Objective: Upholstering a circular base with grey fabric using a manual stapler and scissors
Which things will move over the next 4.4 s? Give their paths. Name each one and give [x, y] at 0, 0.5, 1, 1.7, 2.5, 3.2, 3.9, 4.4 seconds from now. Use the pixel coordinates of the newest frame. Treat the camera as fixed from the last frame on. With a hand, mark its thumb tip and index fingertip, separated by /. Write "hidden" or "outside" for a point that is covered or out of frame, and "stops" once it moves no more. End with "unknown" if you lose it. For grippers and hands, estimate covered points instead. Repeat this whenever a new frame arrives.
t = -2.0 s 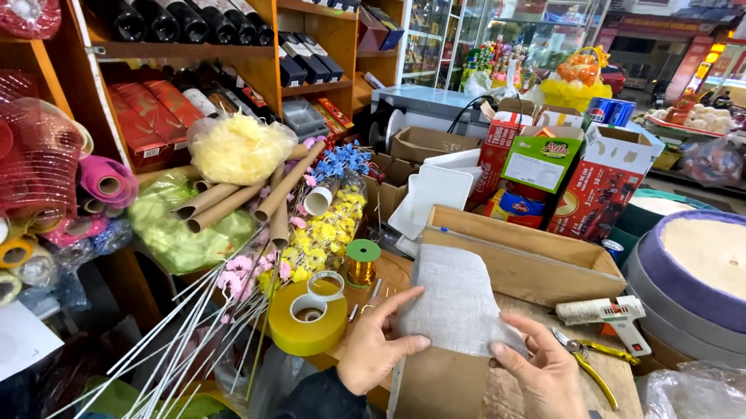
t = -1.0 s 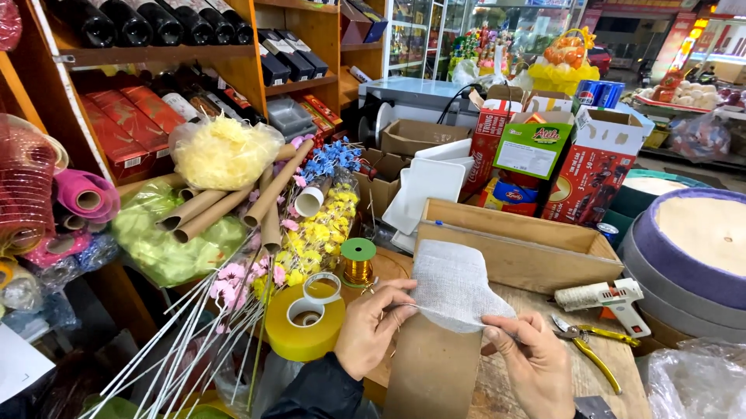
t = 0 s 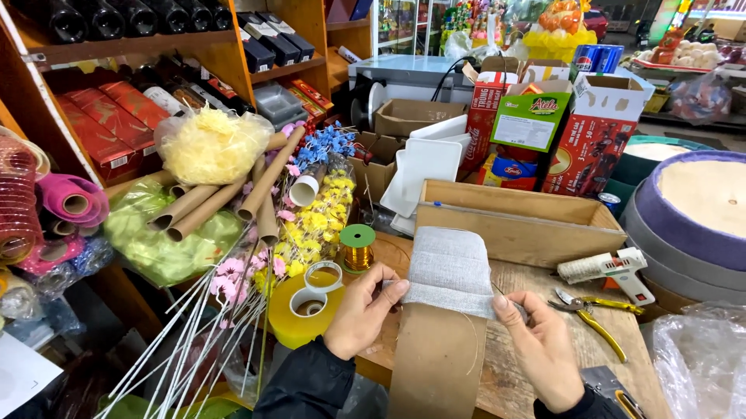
round wooden base with cardboard rim and grey fabric: [443, 320] [443, 313] [444, 322] [444, 337] [456, 333] [468, 317] [514, 340] [424, 342]
left hand: [404, 283]/[398, 294] [387, 300]/[405, 286] [397, 293]/[392, 303] [396, 312]/[392, 320] [428, 312]/[429, 318] [456, 322]/[414, 257] [541, 389]/[480, 305] [491, 402]/[466, 358]
right hand: [498, 301]/[497, 312] [470, 342]/[495, 284] [506, 314]/[497, 318] [500, 336]/[492, 331] [501, 325]/[495, 322] [506, 348]/[502, 344] [564, 354]/[570, 312] [525, 394]/[534, 353]

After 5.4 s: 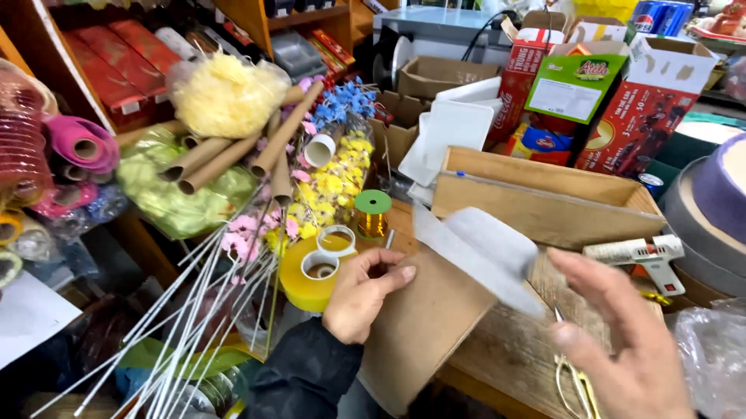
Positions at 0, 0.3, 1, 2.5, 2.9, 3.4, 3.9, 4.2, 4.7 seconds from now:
round wooden base with cardboard rim and grey fabric: [441, 305] [457, 309] [458, 310] [466, 305] [487, 289] [479, 283] [497, 290] [500, 288] [502, 294]
left hand: [413, 271]/[408, 263] [427, 285]/[420, 278] [413, 251]/[413, 252] [519, 260]/[454, 251] [500, 274]/[448, 215] [469, 274]/[426, 206] [474, 295]/[430, 221] [490, 295]/[442, 228] [494, 295]/[452, 224]
right hand: [546, 319]/[552, 257] [499, 255]/[526, 223] [500, 236]/[503, 244] [513, 270]/[526, 273] [513, 306]/[519, 306] [590, 395]/[642, 391] [540, 305]/[539, 269] [512, 283]/[506, 261] [600, 403]/[644, 395]

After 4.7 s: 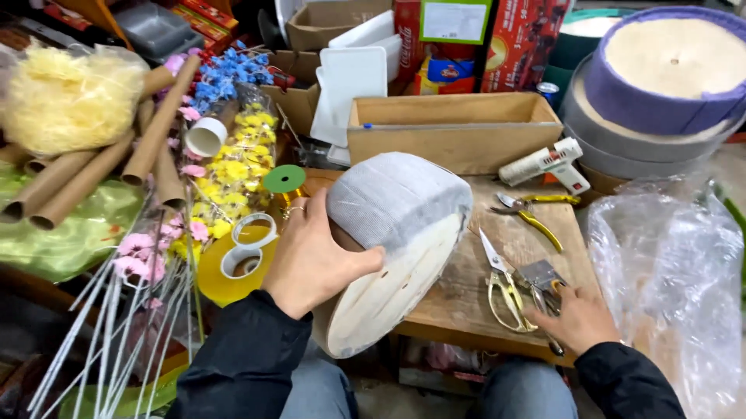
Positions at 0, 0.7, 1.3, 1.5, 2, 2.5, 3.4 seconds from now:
round wooden base with cardboard rim and grey fabric: [390, 250] [386, 256] [377, 260] [377, 259] [382, 258] [414, 255] [394, 258]
metal staple gun: [552, 296] [438, 292] [431, 287] [421, 286] [424, 281] [622, 293] [422, 287]
left hand: [379, 256]/[328, 191] [371, 268]/[324, 197] [365, 277]/[316, 198] [369, 274]/[319, 198] [378, 269]/[311, 197] [426, 233]/[408, 222] [369, 269]/[384, 228]
right hand: [525, 313]/[561, 293] [446, 332]/[446, 287] [436, 313]/[446, 300] [413, 314]/[414, 289] [402, 310]/[413, 300] [623, 308]/[618, 303] [417, 316]/[425, 298]

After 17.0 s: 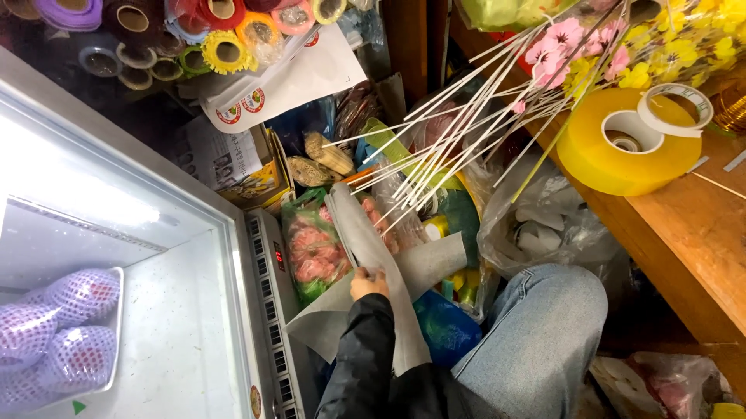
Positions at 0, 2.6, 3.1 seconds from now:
loose strip of grey fabric: [375, 270] [503, 218] hidden
left hand: [381, 272]/[371, 274] [447, 259]/[464, 238] outside

